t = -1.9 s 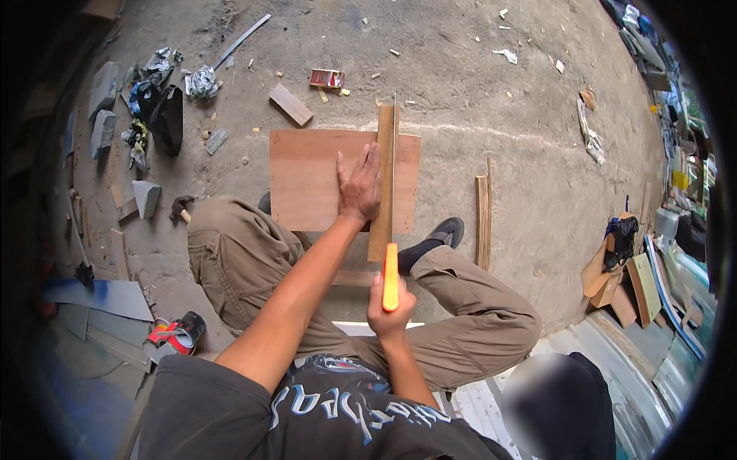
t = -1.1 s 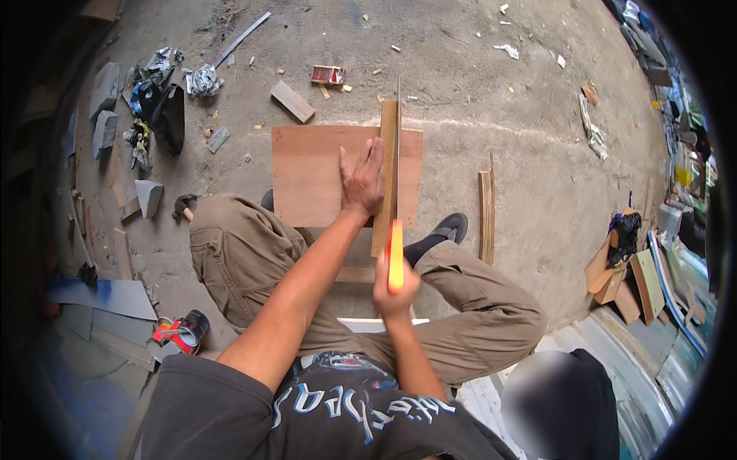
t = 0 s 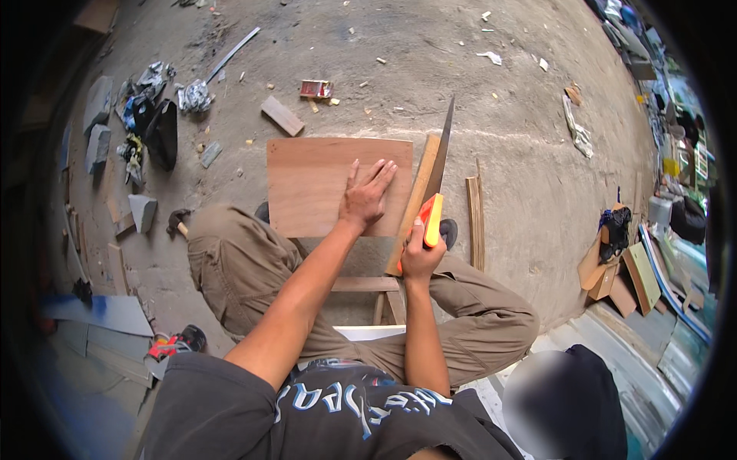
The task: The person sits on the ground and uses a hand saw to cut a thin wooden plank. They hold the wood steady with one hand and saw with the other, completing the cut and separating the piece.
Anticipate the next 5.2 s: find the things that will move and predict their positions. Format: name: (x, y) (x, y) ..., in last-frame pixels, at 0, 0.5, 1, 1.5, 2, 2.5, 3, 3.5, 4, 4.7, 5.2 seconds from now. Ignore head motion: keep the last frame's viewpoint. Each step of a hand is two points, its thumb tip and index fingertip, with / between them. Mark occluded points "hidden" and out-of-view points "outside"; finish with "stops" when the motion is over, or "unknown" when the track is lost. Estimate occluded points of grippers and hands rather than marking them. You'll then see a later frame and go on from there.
hand saw with orange handle: (436, 184) (401, 165) (375, 134) (423, 165) (374, 150) (371, 140) (379, 159) (380, 160) (382, 146) (380, 160) (383, 170)
thin wooden plank: (416, 201) (384, 187) (363, 155) (404, 178) (360, 165) (362, 160) (363, 163) (365, 166) (366, 168) hidden hidden
left hand: (385, 189)/(394, 167) (377, 170)/(376, 155) (361, 169)/(355, 142) (366, 170)/(364, 147) (361, 182)/(350, 153) (360, 183)/(350, 155) unknown
right hand: (419, 223)/(411, 237) (383, 214)/(380, 225) (365, 184)/(365, 191) (409, 206)/(406, 226) (364, 196)/(363, 203) (355, 192)/(357, 199) (371, 205)/(370, 213) (371, 204)/(370, 209) (382, 173)/(377, 181) (383, 191)/(377, 204) (382, 206)/(379, 201)

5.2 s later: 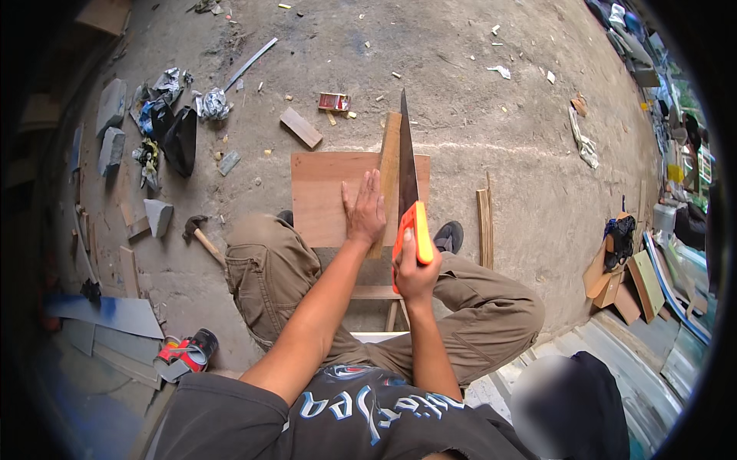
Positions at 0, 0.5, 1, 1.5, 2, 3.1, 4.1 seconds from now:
hand saw with orange handle: (408, 186) (411, 178) (413, 156) (422, 134) (426, 128) (414, 190) (423, 182)
right hand: (406, 220)/(402, 215) (408, 213)/(403, 212) (407, 186)/(402, 192) (414, 160)/(408, 173) (414, 161)/(409, 171) (412, 220)/(411, 216) (427, 213)/(424, 230)

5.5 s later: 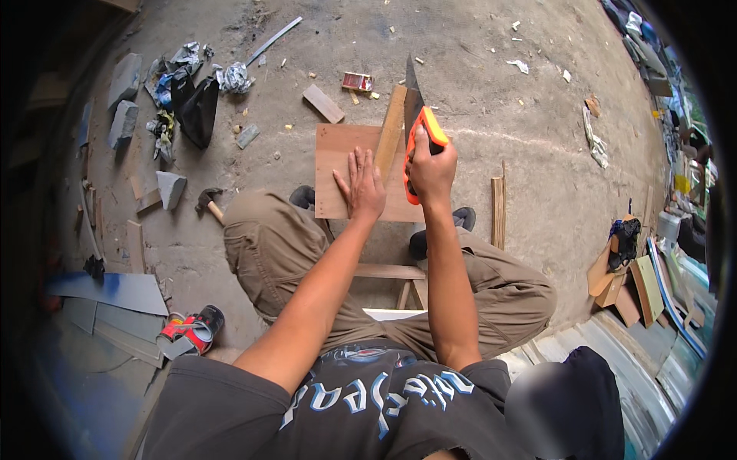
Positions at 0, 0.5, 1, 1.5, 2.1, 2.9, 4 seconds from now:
hand saw with orange handle: (416, 117) (403, 109) (415, 104) (453, 140) (463, 178) (416, 142) (412, 149)
thin wooden plank: (388, 144) (389, 146) (396, 143) (417, 157) (407, 141) (398, 178) (399, 182)
left hand: (378, 173)/(368, 151) (388, 183)/(374, 159) (392, 181)/(380, 157) (405, 194)/(398, 167) (403, 175)/(393, 156) (393, 136)/(382, 118) (395, 142)/(387, 120)
right hand: (423, 128)/(420, 142) (402, 140)/(408, 151) (420, 131)/(418, 135) (454, 174)/(452, 180) (461, 299)/(465, 299) (402, 187)/(407, 195) (406, 197)/(408, 205)

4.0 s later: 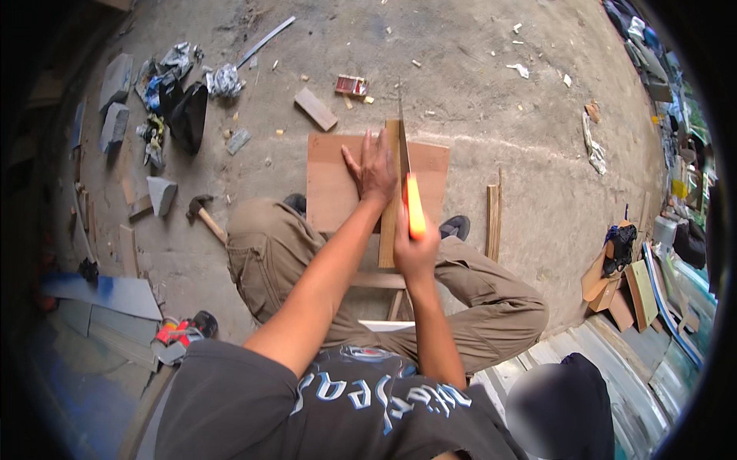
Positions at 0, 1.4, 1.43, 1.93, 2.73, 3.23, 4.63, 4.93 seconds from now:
hand saw with orange handle: (407, 164) (409, 214) (412, 198) (470, 177) (385, 143) (387, 154) (385, 145) (390, 157)
thin wooden plank: (393, 193) (391, 192) (396, 191) (446, 213) (376, 184) (382, 185) stops
left hand: (389, 151)/(381, 128) (392, 153)/(383, 130) (393, 153)/(385, 130) (418, 166)/(424, 142) (368, 135)/(360, 119) (368, 110)/(367, 118) stops
right hand: (399, 215)/(400, 222) (400, 259)/(402, 261) (401, 251)/(403, 253) (459, 215)/(452, 221) (376, 183)/(380, 192) (379, 208)/(384, 217) (378, 192)/(381, 202) (381, 213)/(385, 221)

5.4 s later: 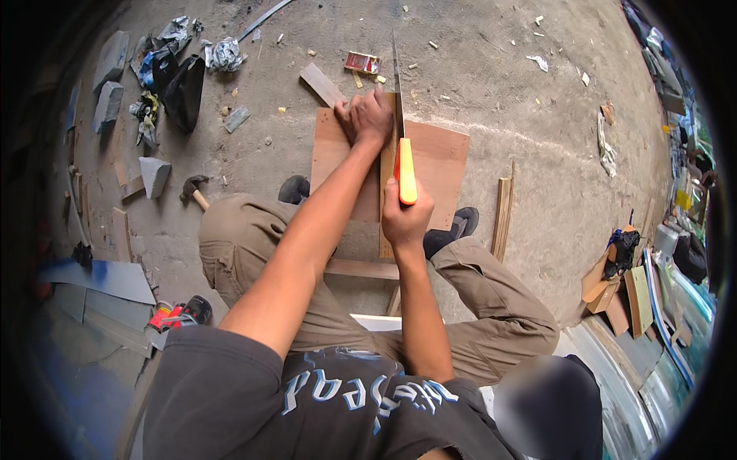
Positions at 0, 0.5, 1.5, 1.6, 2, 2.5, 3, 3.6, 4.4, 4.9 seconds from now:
hand saw with orange handle: (401, 124) (405, 152) (402, 206) (404, 158) (403, 162) (401, 119) (403, 114) (401, 198) (408, 129) (408, 139)
right hand: (390, 179)/(391, 189) (391, 213)/(396, 221) (393, 272)/(396, 268) (392, 219)/(396, 222) (392, 225)/(396, 228) (390, 169)/(394, 175) (390, 171)/(395, 180) (392, 263)/(394, 261) (395, 187)/(395, 189) (393, 203)/(394, 209)

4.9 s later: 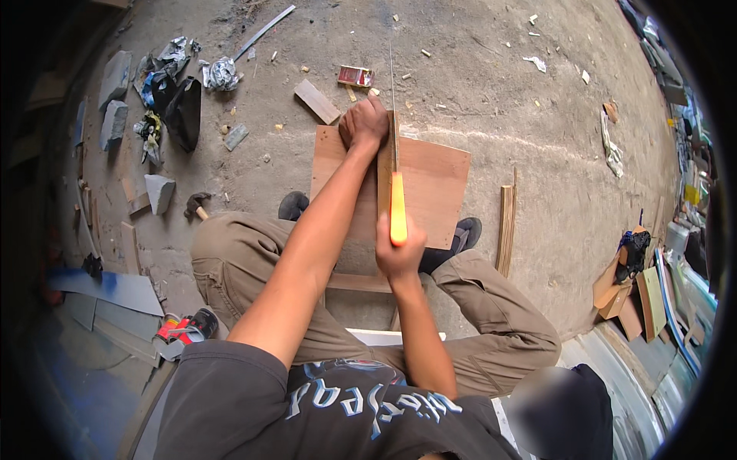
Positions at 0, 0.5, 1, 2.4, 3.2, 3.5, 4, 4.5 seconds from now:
hand saw with orange handle: (396, 149) (401, 159) (397, 138) (519, 271) (458, 289) (445, 295) (506, 264) (429, 172)
thin wooden plank: (385, 190) (392, 200) (387, 185) (400, 257) (411, 198) (415, 186) (444, 157) (390, 184)
left hand: (374, 94)/(373, 114) (386, 101)/(385, 124) (374, 97)/(377, 104) (391, 258)/(397, 249) (431, 161)/(423, 138) (429, 134)/(419, 118) (451, 142)/(449, 112) (394, 122)/(390, 127)
right hand: (383, 216)/(385, 222) (392, 213)/(394, 217) (394, 211)/(395, 219) (430, 313)/(440, 323) (405, 352)/(412, 352) (397, 361)/(402, 357) (438, 334)/(434, 328) (411, 233)/(410, 235)

